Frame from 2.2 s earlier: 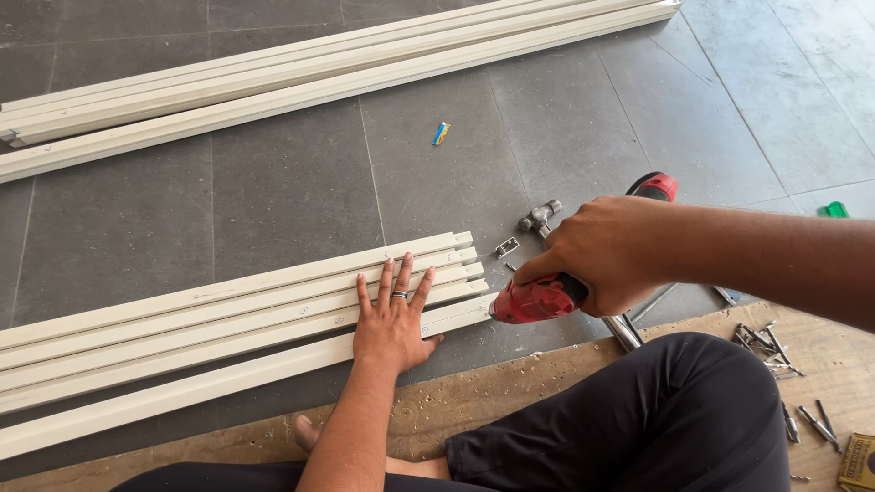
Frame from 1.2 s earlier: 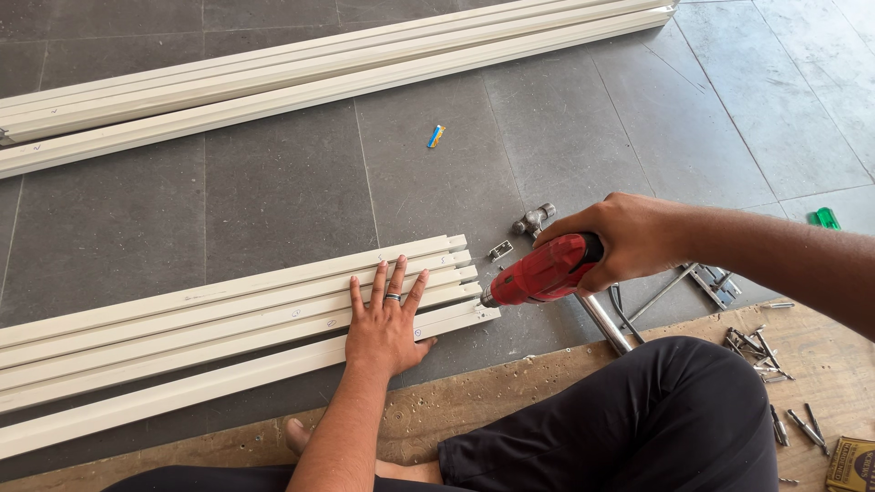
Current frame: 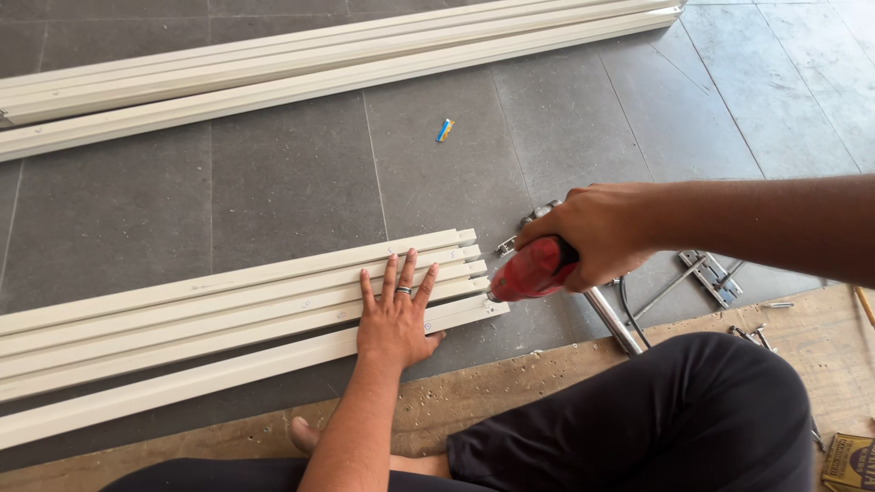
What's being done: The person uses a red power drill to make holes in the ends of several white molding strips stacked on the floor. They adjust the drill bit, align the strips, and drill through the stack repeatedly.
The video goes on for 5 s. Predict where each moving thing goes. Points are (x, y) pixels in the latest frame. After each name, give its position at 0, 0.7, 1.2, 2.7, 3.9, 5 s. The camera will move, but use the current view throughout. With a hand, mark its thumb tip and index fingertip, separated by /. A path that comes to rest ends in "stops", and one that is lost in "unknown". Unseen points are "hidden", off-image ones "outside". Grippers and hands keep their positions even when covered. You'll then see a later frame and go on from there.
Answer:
red power drill: (539, 268) (541, 280) (538, 283) (543, 246) (511, 254) (502, 259)
right hand: (572, 294)/(523, 259) (594, 278)/(524, 271) (586, 272)/(519, 277) (576, 278)/(525, 228) (553, 260)/(497, 247) (545, 254)/(482, 253)

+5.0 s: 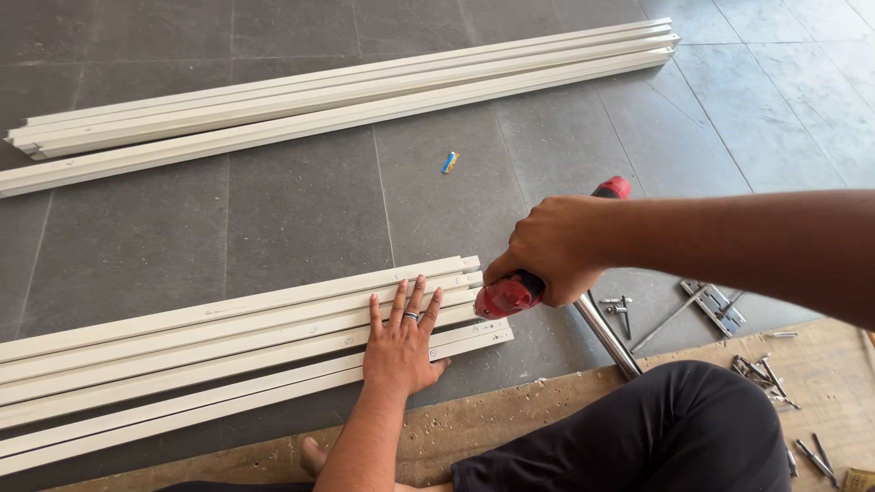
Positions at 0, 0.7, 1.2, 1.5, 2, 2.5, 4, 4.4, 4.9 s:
red power drill: (514, 292) (538, 259) (528, 258) (512, 263) (513, 265) (509, 261) (547, 247) (541, 249) (500, 255)
left hand: (449, 367)/(440, 291) (450, 368)/(442, 292) (450, 369)/(443, 293) (450, 369)/(444, 291) (454, 364)/(445, 291) (451, 363)/(443, 287) (450, 292)/(419, 278) stops
right hand: (556, 289)/(494, 286) (570, 287)/(525, 239) (566, 280)/(516, 244) (557, 268)/(499, 257) (556, 267)/(497, 257) (544, 267)/(491, 254) (582, 270)/(539, 225) (577, 275)/(524, 232) (544, 271)/(495, 242)

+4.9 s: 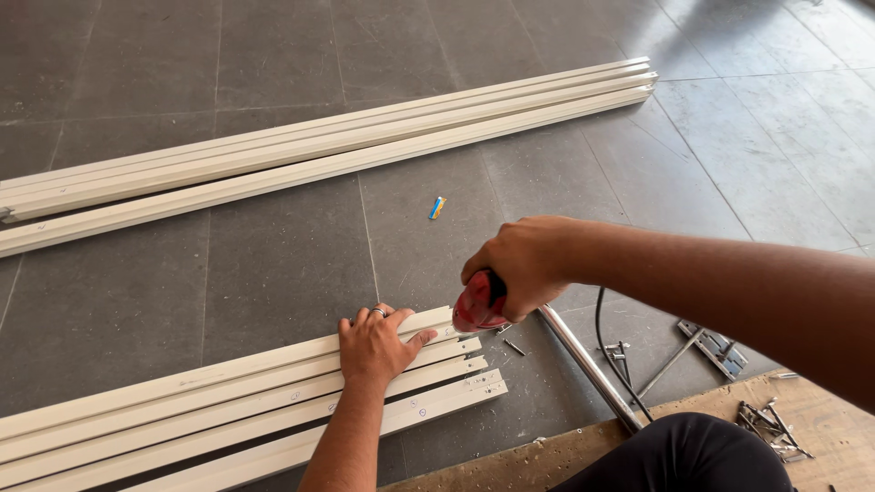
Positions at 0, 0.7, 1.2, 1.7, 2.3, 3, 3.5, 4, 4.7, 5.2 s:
red power drill: (483, 299) (494, 303) (490, 306) (483, 290) (496, 275) (480, 282) (477, 288) (491, 239) (754, 367) (724, 400)
left hand: (436, 337)/(406, 316) (439, 337)/(409, 315) (437, 336)/(408, 316) (436, 334)/(406, 315) (424, 323)/(404, 316) (422, 323)/(405, 315) (421, 324)/(404, 317) (423, 325)/(406, 318) (433, 396)/(397, 339) (424, 425)/(390, 360)
right hand: (527, 316)/(478, 286) (543, 316)/(487, 289) (536, 314)/(478, 292) (530, 303)/(475, 277) (539, 296)/(493, 258) (529, 286)/(471, 268) (523, 285)/(463, 275) (544, 258)/(480, 223) (753, 413)/(765, 362) (730, 459)/(743, 408)

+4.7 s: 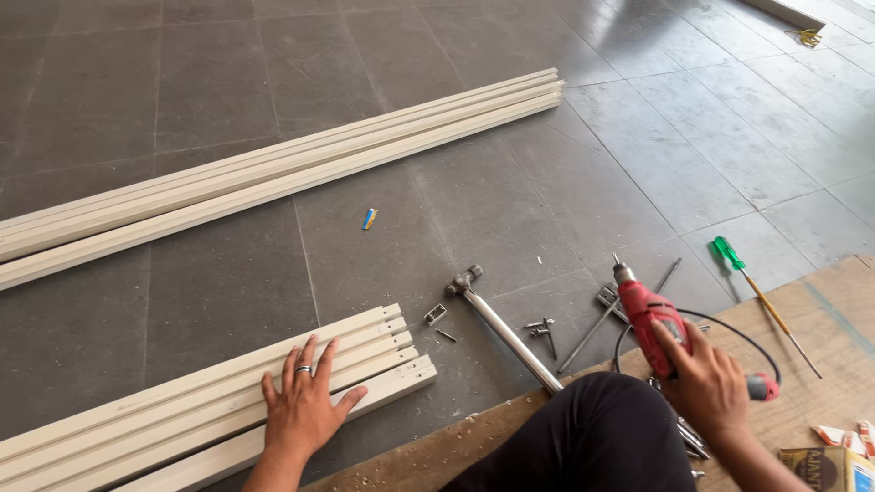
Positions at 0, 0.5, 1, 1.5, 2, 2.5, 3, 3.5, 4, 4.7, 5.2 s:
red power drill: (656, 328) (639, 364) (648, 366) stops
pair of white molding strips: (226, 456) (226, 456) (226, 456) (226, 456) outside outside outside (173, 478) stops
pair of white molding strips: (208, 421) (208, 421) (208, 421) (208, 421) (208, 421) (208, 421) (208, 421) (208, 421) (142, 447) (160, 444) (168, 420)
left hand: (365, 388)/(332, 341) (356, 415)/(324, 359) (315, 444)/(301, 365) (275, 453)/(281, 375) (277, 458)/(284, 378) (298, 451)/(295, 420) (317, 447)/(295, 422) (325, 463)/(295, 441) (314, 412)/(272, 376) (301, 409)/(280, 381) (310, 375)/(294, 366)
right hand: (656, 370)/(655, 320) (646, 417)/(649, 367) (556, 334)/(558, 303) (429, 388)/(425, 352) (428, 395)/(430, 367) (423, 373)/(435, 384) (422, 361)/(451, 387) (410, 375)/(415, 335) (407, 376)/(409, 334) (402, 371)/(407, 344) (413, 334)/(425, 333)

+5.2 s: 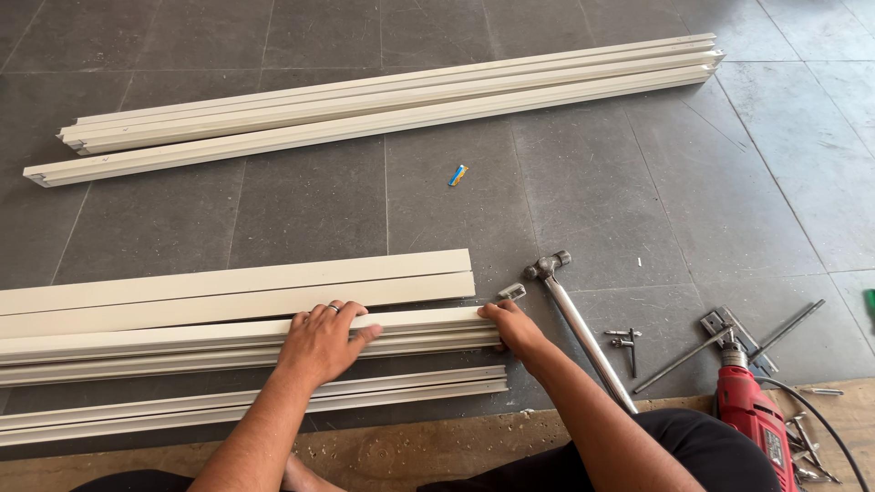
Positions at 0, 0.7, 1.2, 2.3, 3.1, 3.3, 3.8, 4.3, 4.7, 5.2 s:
red power drill: (749, 413) (749, 413) (749, 413) (749, 413) (749, 413) (749, 413) (749, 413) (749, 413) (768, 407) (854, 341)
pair of white molding strips: (241, 407) (241, 407) (241, 407) (241, 407) (241, 407) (272, 390) (264, 373) stops
pair of white molding strips: (243, 346) (245, 353) (243, 342) (243, 342) (243, 342) (272, 346) stops
white molding strip: (238, 306) (238, 306) (238, 306) (238, 306) (238, 306) (234, 321) (265, 319) stops
white molding strip: (235, 280) (235, 280) (235, 280) (235, 280) (256, 291) (255, 297) (253, 309) (272, 296) stops
left hand: (375, 329)/(360, 315) (365, 326)/(353, 330) (361, 329)/(350, 323) (340, 314)/(337, 314) (329, 294)/(324, 287) (330, 289)/(320, 290) (347, 299)/(326, 275) (405, 344)/(387, 281) (412, 375)/(396, 300) (410, 371)/(402, 299)
right hand: (483, 312)/(495, 312) (480, 333)/(498, 326) (466, 314)/(474, 287) (466, 288)/(458, 269) (409, 434)/(378, 364) (395, 407)/(377, 334) (430, 352)/(428, 288) (743, 456)/(767, 394) (763, 480)/(794, 400) (846, 370)/(851, 315)

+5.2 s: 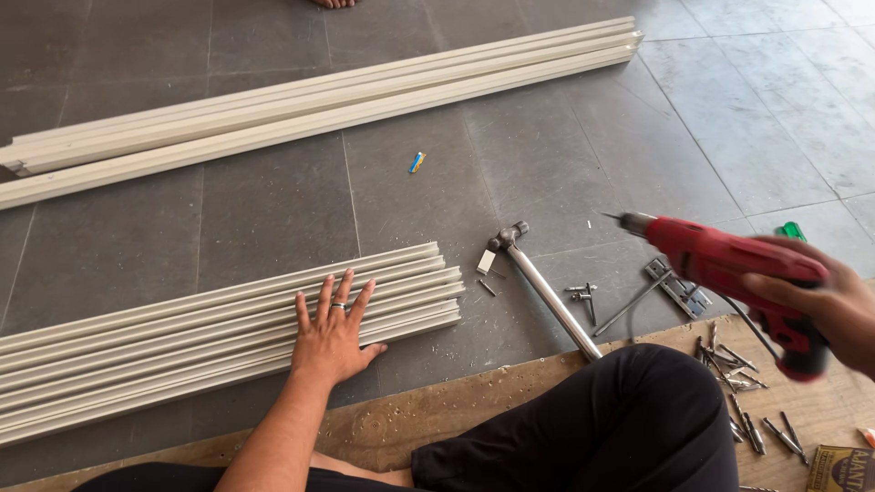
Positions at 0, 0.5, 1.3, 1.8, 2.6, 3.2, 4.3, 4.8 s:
red power drill: (745, 271) (496, 282) (472, 304) (463, 298) (448, 296) (466, 257) (471, 266) (441, 278)
right hand: (739, 291)/(740, 249) (511, 305)/(494, 263) (498, 336)/(470, 290) (503, 307)/(453, 291) (487, 298)/(439, 300) (499, 280)/(448, 247) (498, 290)/(462, 254) (480, 278)/(437, 283)

